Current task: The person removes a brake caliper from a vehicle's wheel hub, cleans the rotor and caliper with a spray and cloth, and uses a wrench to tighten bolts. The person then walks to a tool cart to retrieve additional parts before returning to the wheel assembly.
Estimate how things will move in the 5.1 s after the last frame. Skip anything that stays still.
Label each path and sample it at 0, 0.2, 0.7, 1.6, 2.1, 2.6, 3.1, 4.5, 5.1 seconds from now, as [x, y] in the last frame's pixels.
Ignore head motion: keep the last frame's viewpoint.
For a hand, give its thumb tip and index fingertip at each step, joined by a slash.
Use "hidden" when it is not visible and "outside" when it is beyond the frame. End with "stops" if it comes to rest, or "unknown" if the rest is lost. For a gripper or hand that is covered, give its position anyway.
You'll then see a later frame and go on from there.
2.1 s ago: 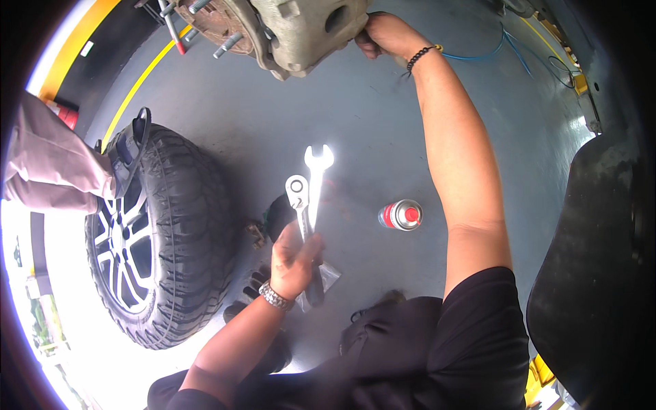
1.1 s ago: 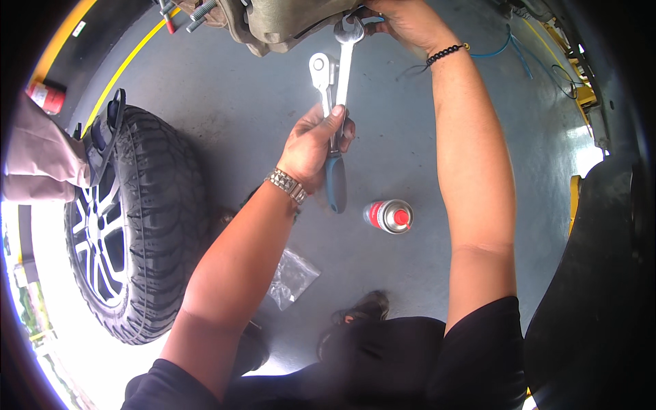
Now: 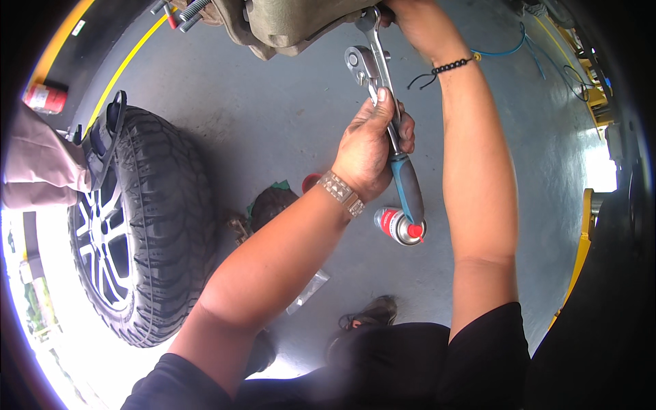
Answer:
silver combination wrench: [383, 77] [358, 65] [358, 65] [403, 79] [401, 78] [395, 79] [361, 69] [350, 67] [344, 73]
ratchet with blue handle: [390, 133] [351, 107] [353, 109] [418, 146] [420, 150] [403, 143] [353, 114] [414, 33] [371, 32]
left hand: [382, 88]/[399, 108] [349, 72]/[359, 90] [353, 75]/[363, 94] [400, 84]/[425, 115] [395, 79]/[418, 113] [388, 85]/[408, 113] [354, 76]/[364, 92] [363, 54]/[358, 71] [356, 55]/[354, 74]
right hand: outside/[359, 8] outside/[354, 10] outside/[359, 11] outside/[375, 16] outside/[367, 13] outside/[370, 11] [391, 8]/[386, 42] outside/[402, 6] outside

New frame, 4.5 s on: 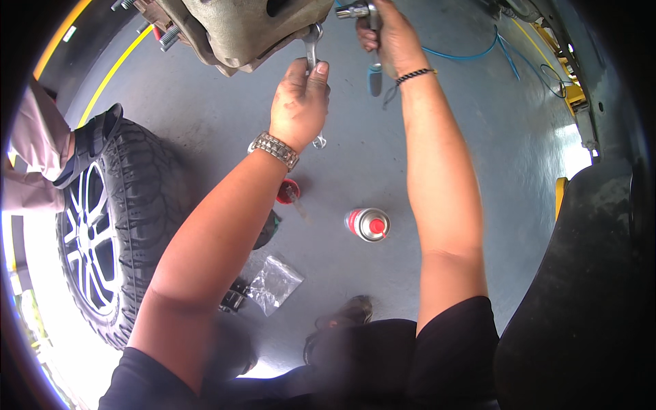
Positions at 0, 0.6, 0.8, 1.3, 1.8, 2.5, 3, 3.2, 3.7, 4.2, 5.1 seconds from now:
silver combination wrench: [314, 78] [308, 84] [309, 82] [318, 82] [319, 88] [329, 82] [325, 78] [326, 79] [331, 80] [331, 77] [341, 71]
ratchet with blue handle: [374, 43] [335, 44] [372, 37] [347, 30] [329, 35] [346, 57] [347, 58] [359, 66] [358, 61] [346, 58] [347, 59]
left hand: [325, 66]/[322, 81] [319, 67]/[318, 84] [323, 64]/[320, 83] [329, 62]/[332, 80] [328, 83]/[326, 57] [343, 70]/[330, 52] [333, 88]/[319, 87] [330, 92]/[319, 89] [341, 86]/[328, 81] [330, 89]/[311, 97] [351, 113]/[325, 80]
right hand: outside/[364, 19] [327, 0]/[319, 14] outside/[332, 10] outside/[334, 11] outside [330, 74]/[335, 82] [325, 70]/[330, 78] [339, 81]/[348, 94] [346, 77]/[344, 79] [333, 65]/[331, 77] [352, 55]/[337, 65]

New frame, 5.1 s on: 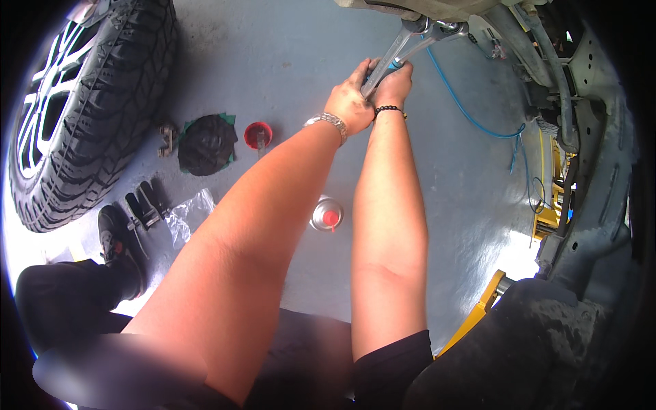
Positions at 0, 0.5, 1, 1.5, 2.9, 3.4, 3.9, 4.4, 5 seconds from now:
silver combination wrench: [384, 64] [391, 62] [402, 69] [330, 99] [207, 271] stops
ratchet with blue handle: [402, 58] [409, 65] [435, 41] [379, 143] [155, 251] stops
spray can with red nozzle: [326, 213] [326, 213] [326, 213] [326, 213] [326, 213] [321, 198] [309, 234] [325, 247] [313, 315]
dirty green cloth: [207, 145] [207, 145] [207, 145] [207, 145] [207, 145] [202, 141] [200, 133] [204, 127] [206, 125]
bunch of small metal brake clips: [167, 139] [167, 139] [167, 139] hidden [161, 130] [151, 160] [142, 199] stops
left hand: [368, 103]/[367, 61] [371, 107]/[375, 68] [377, 100]/[379, 64] [292, 137]/[313, 127] [178, 153]/[186, 124] [205, 159]/[211, 140] [198, 130]/[207, 116] [199, 119]/[215, 118] [222, 137]/[229, 128]
right hand: [402, 58]/[383, 56] [412, 67]/[385, 71] [474, 32]/[444, 25] [419, 97]/[414, 113] [329, 192]/[353, 165] [309, 199]/[353, 192] [342, 203]/[342, 195] [347, 211]/[361, 199] [317, 302]/[357, 256]

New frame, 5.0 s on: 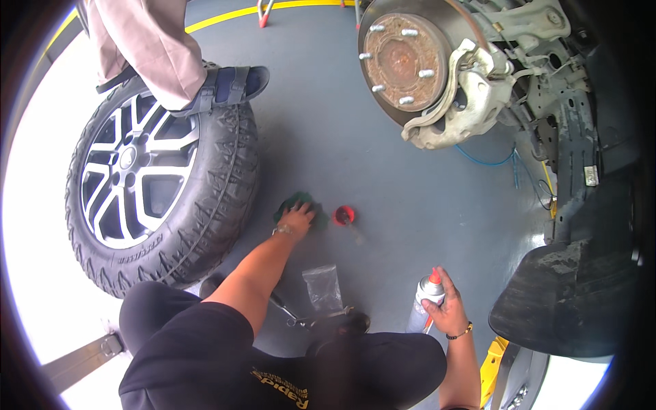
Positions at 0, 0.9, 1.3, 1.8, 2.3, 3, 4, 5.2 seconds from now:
spray can with red nozzle: [425, 304] [394, 303] [405, 284] [397, 273] [395, 268] [421, 246] [434, 199] [416, 203]
dirty green cloth: [301, 212] [371, 27] outside [402, 18] [398, 18] [339, 152] [409, 145] [388, 133]
left hand: [306, 220]/[309, 213] [356, 14]/[350, 7] outside [413, 11]/outside [412, 11]/outside [322, 141]/[325, 145] [390, 113]/[414, 115] [374, 106]/[395, 110]
right hand: [420, 304]/[437, 268] [361, 301]/[381, 250] [379, 288]/[392, 241] [373, 270]/[378, 225] [370, 262]/[377, 219] [411, 220]/[442, 186] [415, 205]/[436, 175] [396, 193]/[416, 158]

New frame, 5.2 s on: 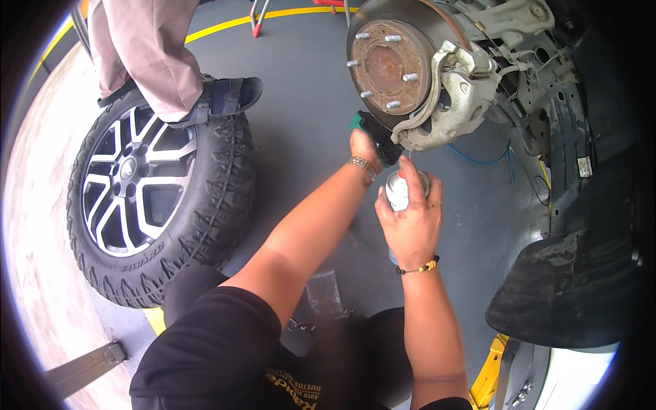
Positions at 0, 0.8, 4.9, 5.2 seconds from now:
spray can with red nozzle: [406, 203] [383, 183] hidden [450, 234]
dirty green cloth: [377, 136] [371, 120] [331, 253] [331, 253]
left hand: [364, 112]/[385, 114] [355, 103]/[375, 110] [282, 305]/[288, 300] [297, 295]/[311, 285]
right hand: [386, 195]/[404, 160] [364, 177]/[376, 138] unknown

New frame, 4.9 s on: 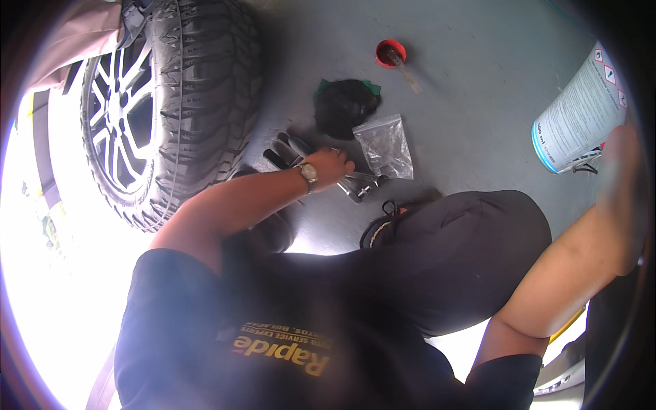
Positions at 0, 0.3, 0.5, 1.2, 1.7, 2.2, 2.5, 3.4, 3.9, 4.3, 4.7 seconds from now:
silver combination wrench: [362, 177] [362, 177] [362, 177] [362, 177] [362, 177] [351, 190] [369, 188] stops
spray can with red nozzle: hidden [565, 103] [523, 132] [507, 155] [507, 155] [507, 155] [507, 155] [507, 155] [507, 155] hidden hidden
clear plastic zip bag: [384, 147] [384, 147] [387, 148] [343, 79] [337, 85] [348, 96] [353, 106] [412, 120] [422, 120] [430, 126] [445, 122]
bunch of small metal brake clips: hidden hidden hidden hidden hidden hidden [341, 155] [445, 98] [449, 98] [458, 122] [460, 125]
left hand: [334, 173]/[341, 166] [348, 161]/[365, 146] [368, 132]/[371, 123] [313, 80]/[317, 73] [312, 91]/[316, 85] [326, 98]/[329, 93] [333, 107]/[337, 101] [400, 116]/[409, 113] [414, 111]/[424, 108] [414, 113]/[424, 112] [430, 120]/[439, 121]

